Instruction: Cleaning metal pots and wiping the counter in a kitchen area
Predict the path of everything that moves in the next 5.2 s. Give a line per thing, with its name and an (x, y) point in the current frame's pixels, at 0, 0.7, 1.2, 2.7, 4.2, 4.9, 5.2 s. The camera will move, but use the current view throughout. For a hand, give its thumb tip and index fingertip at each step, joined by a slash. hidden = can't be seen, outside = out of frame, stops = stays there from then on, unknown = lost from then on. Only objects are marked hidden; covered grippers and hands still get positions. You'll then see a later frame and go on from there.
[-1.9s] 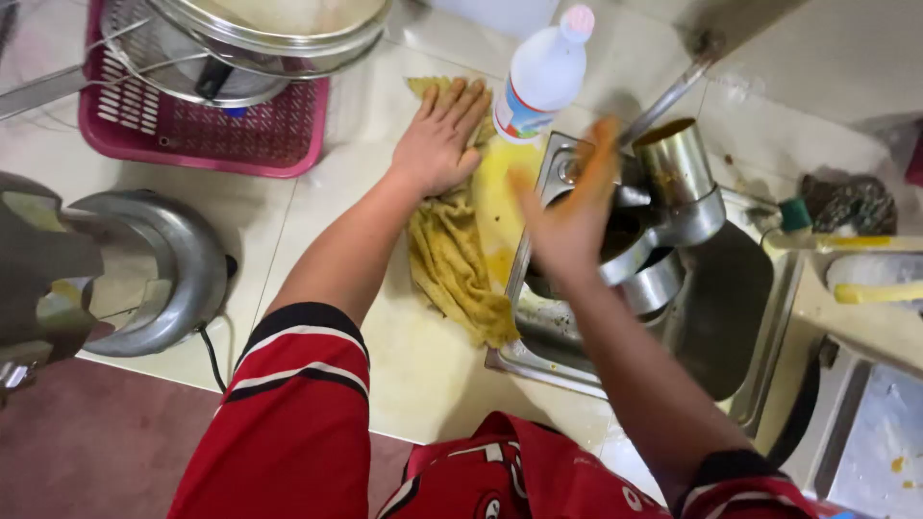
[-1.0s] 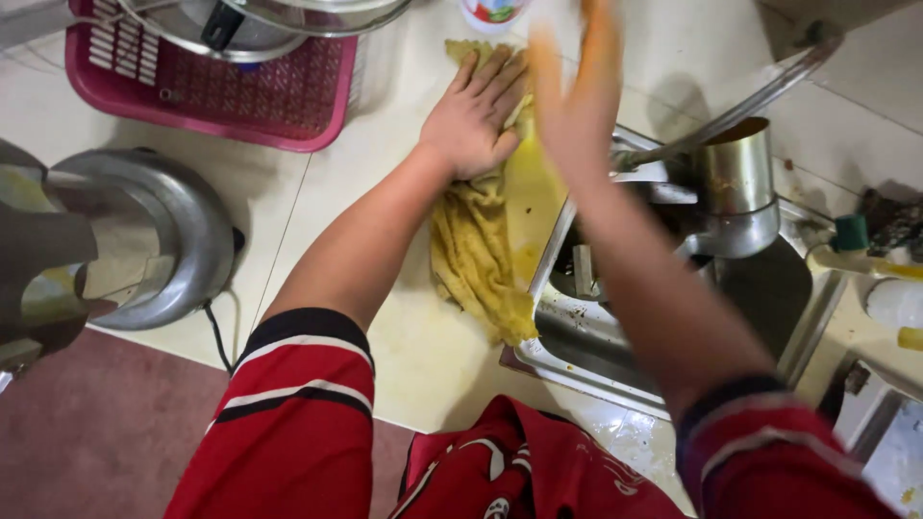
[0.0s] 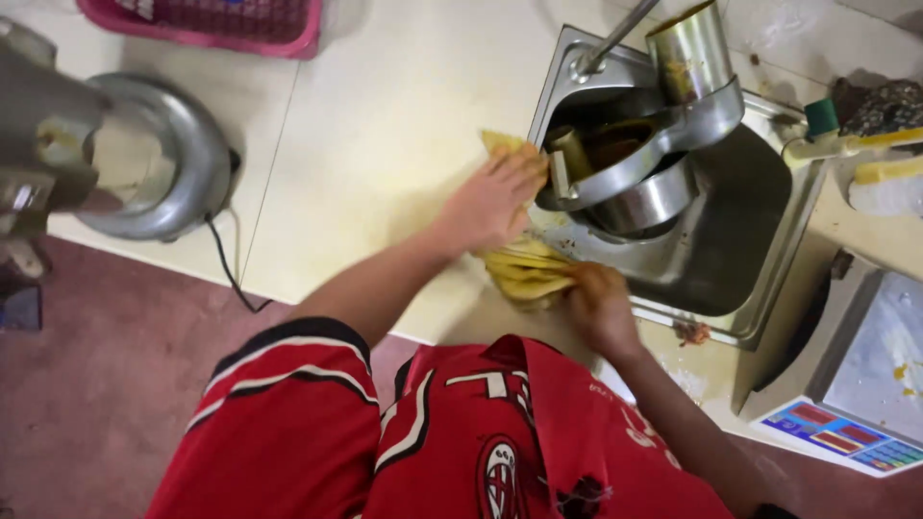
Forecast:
yellow cloth: (525, 252) (581, 243) (479, 39) (751, 343) (707, 326) (726, 323) (753, 333)
metal juicer lid with chute: (656, 141) (656, 141) (656, 141) (656, 141) (656, 141) (691, 146) (676, 187)
steel bowl with spout: (645, 195) (645, 195) (645, 195) (645, 195) (645, 195) (645, 195) (660, 242)
small orange-pink scrap: (692, 332) (692, 332) (692, 332) (719, 310) (817, 34) hidden hidden
left hand: (528, 216)/(552, 172) (576, 215)/(585, 231) (319, 240)/(288, 217) (712, 331)/(740, 301) (824, 29)/(801, 4) (734, 184)/(673, 173) (717, 237)/(661, 210)
right hand: (575, 291)/(561, 271) (551, 274)/(585, 222) (469, 47)/(480, 28) (780, 365)/(813, 346) (746, 348)/(766, 312) (743, 299)/(774, 281) (692, 219)/(717, 211)

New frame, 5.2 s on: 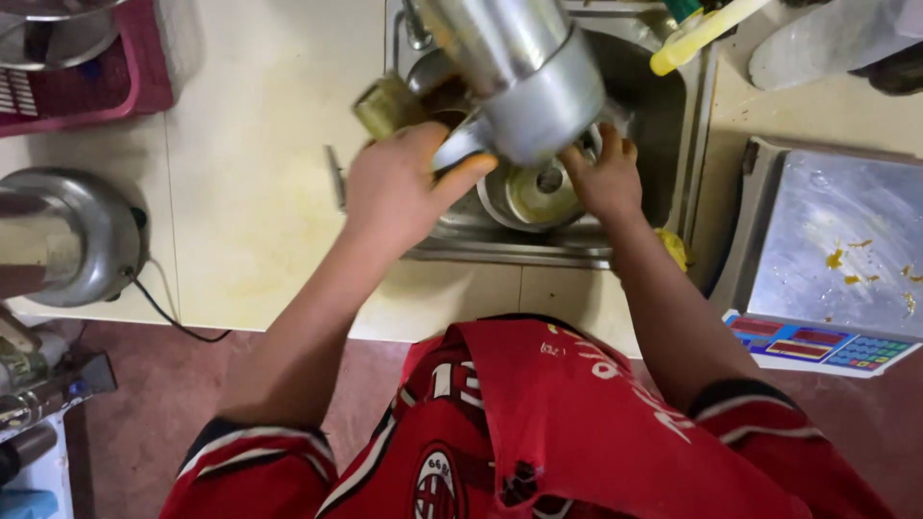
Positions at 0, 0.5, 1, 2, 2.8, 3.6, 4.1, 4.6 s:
yellow cloth: (669, 249) (669, 249) (669, 249) (669, 249) (674, 263) (711, 302) (701, 312) (701, 312)
metal juicer lid with chute: (469, 123) (337, 125) (323, 103) (508, 110) (479, 93) (513, 73) (514, 78) (509, 105)
steel bowl with spout: (541, 180) (548, 167) (548, 155) (546, 176) (562, 174) stops
left hand: (490, 164)/(446, 152) (374, 178)/(335, 166) (361, 146)/(332, 140) (524, 165)/(493, 164) (511, 119)/(486, 139) (527, 108)/(503, 108) (529, 139)/(497, 98) (560, 180)/(555, 137)
right hand: (559, 147)/(600, 131) (586, 170)/(610, 147) (586, 162)/(605, 137) (590, 183)/(618, 153) (583, 221)/(600, 194) (639, 289)/(640, 265) (698, 214)/(729, 177) (817, 31)/(885, 22)

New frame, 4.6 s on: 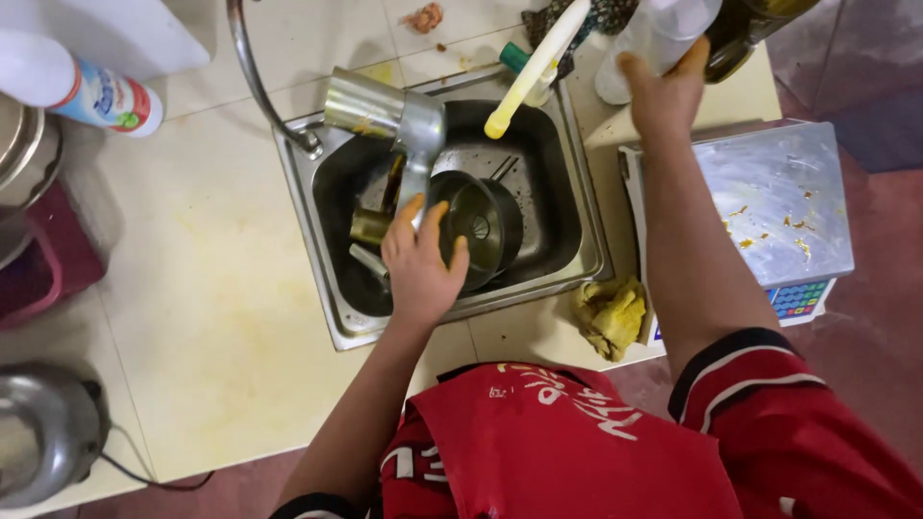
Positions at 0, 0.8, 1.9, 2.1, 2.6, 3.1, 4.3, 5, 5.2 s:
steel bowl with spout: (476, 228) (476, 228) (472, 229) (472, 231) (492, 229) (464, 220) (455, 213) (528, 179) (496, 183)
clear bottle with yellow cap: (656, 39) (646, 69) stops
left hand: (458, 239)/(440, 205) (509, 65)/(515, 52) (509, 195)/(465, 177) (508, 202)/(499, 203) (481, 201)/(476, 202) (441, 182)/(419, 176) (373, 188)/(393, 191) (505, 118)/(453, 122) (470, 122)/(460, 147)
right hand: (623, 57)/(672, 35) (658, 144)/(700, 102) (540, 281)/(538, 260) (538, 301)/(536, 278) (535, 305)/(532, 285) (529, 226)/(532, 198) (494, 161)/(494, 149) (571, 177)/(563, 185) (531, 206)/(529, 200)

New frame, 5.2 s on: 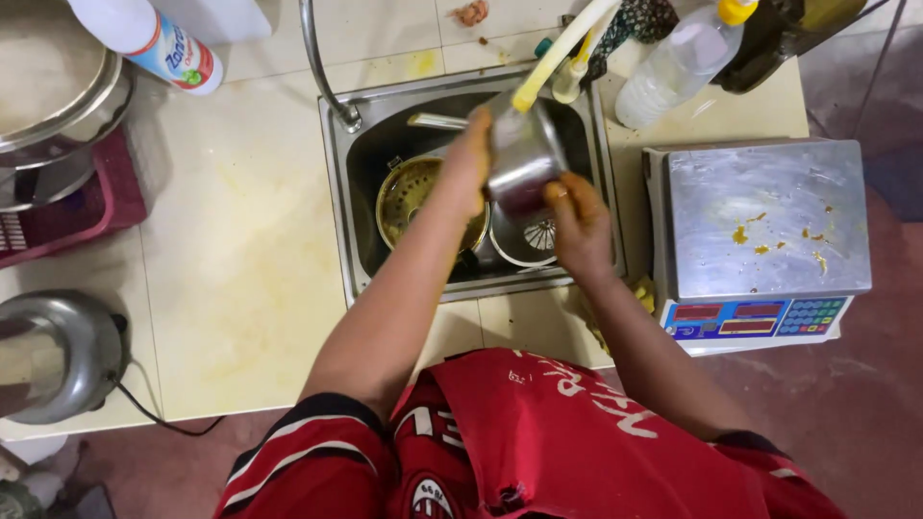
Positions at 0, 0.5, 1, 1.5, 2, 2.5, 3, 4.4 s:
steel bowl with spout: (522, 156) (487, 160) (507, 160) (462, 114) (448, 180) (519, 204) (536, 197) (448, 129)
left hand: (505, 93)/(491, 126) (414, 115)/(452, 140) (425, 138)/(462, 136) (387, 113)/(410, 122) (373, 144)/(398, 156) (488, 112)/(491, 144) (493, 111)/(488, 142) (429, 161)/(411, 125)
right hand: (553, 189)/(552, 183) (478, 250)/(468, 230) (446, 195)/(435, 184) (546, 152)/(547, 131) (535, 150)/(521, 146) (563, 204)/(566, 167) (584, 203)/(586, 140) (502, 102)/(489, 104)

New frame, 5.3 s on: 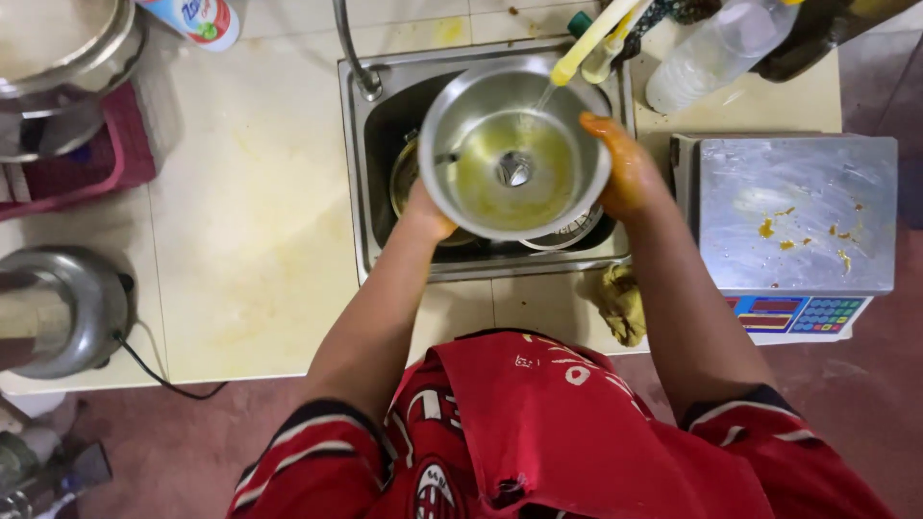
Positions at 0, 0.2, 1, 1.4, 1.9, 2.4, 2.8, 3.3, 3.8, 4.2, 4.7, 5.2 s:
steel bowl with spout: (515, 148) (564, 167) (621, 154) (619, 173) (515, 165) (483, 149) (556, 167) (595, 166) (475, 111) (451, 119) (524, 132) (494, 169)
left hand: (434, 142)/(453, 152) (483, 128)/(480, 140) (562, 57)/(572, 80) (560, 106)/(566, 127) (497, 101)/(483, 124) (427, 131)/(413, 113) (503, 118)/(498, 118) (562, 82)/(540, 125) (425, 116)/(418, 86) (380, 148)/(406, 131) (464, 129)/(482, 134) (421, 141)/(454, 153)
right hand: (580, 121)/(566, 116) (629, 139)/(632, 114) (662, 203)/(672, 191) (691, 203)/(671, 189) (614, 115)/(571, 143) (523, 90)/(510, 70) (634, 127)/(637, 123) (672, 157)/(664, 152) (572, 63)/(529, 74) (535, 124)/(529, 91) (582, 14)/outside (585, 51)/(598, 49)

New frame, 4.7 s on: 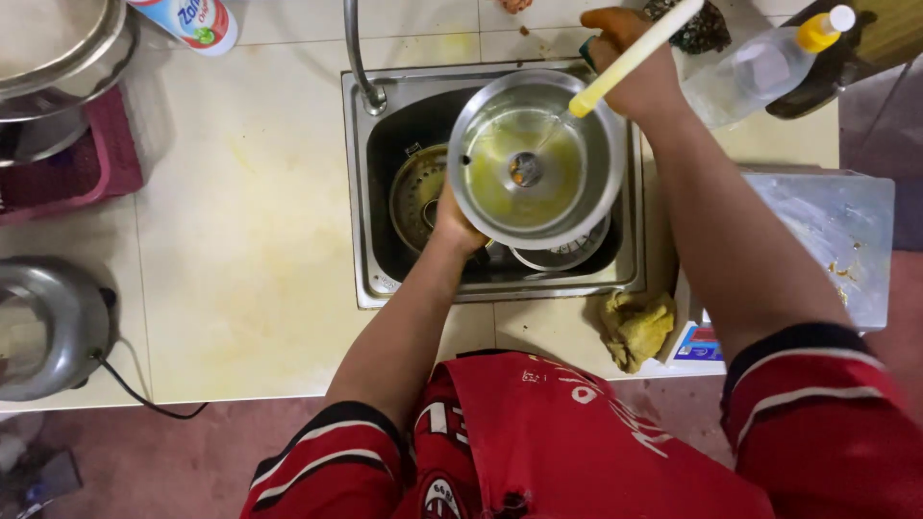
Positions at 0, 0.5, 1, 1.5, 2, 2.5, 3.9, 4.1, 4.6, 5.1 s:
steel bowl with spout: (535, 159) (503, 195) (435, 211) (413, 206) (412, 227) (411, 246) (392, 221) (389, 224) (384, 227) (383, 231)
small orange-pink scrap: (515, 4) (515, 4) (515, 4) (509, 18) (544, 135) hidden hidden hidden hidden hidden
left hand: (473, 153)/(491, 158) (430, 165)/(461, 176) (395, 217)/(394, 185) (372, 217)/(372, 184) (360, 230)/(362, 196) (357, 253)/(362, 217) (316, 230)/(327, 224) (313, 232)/(329, 220) stops
right hand: (599, 44)/(585, 22) (594, 74)/(607, 74) (582, 55)/(597, 33) (502, 23)/(502, 9) (546, 110)/(542, 121) (558, 82)/(561, 131) (596, 63)/(608, 57) (594, 71)/(606, 62) (582, 76)/(608, 67) (538, 40)/(560, 17)

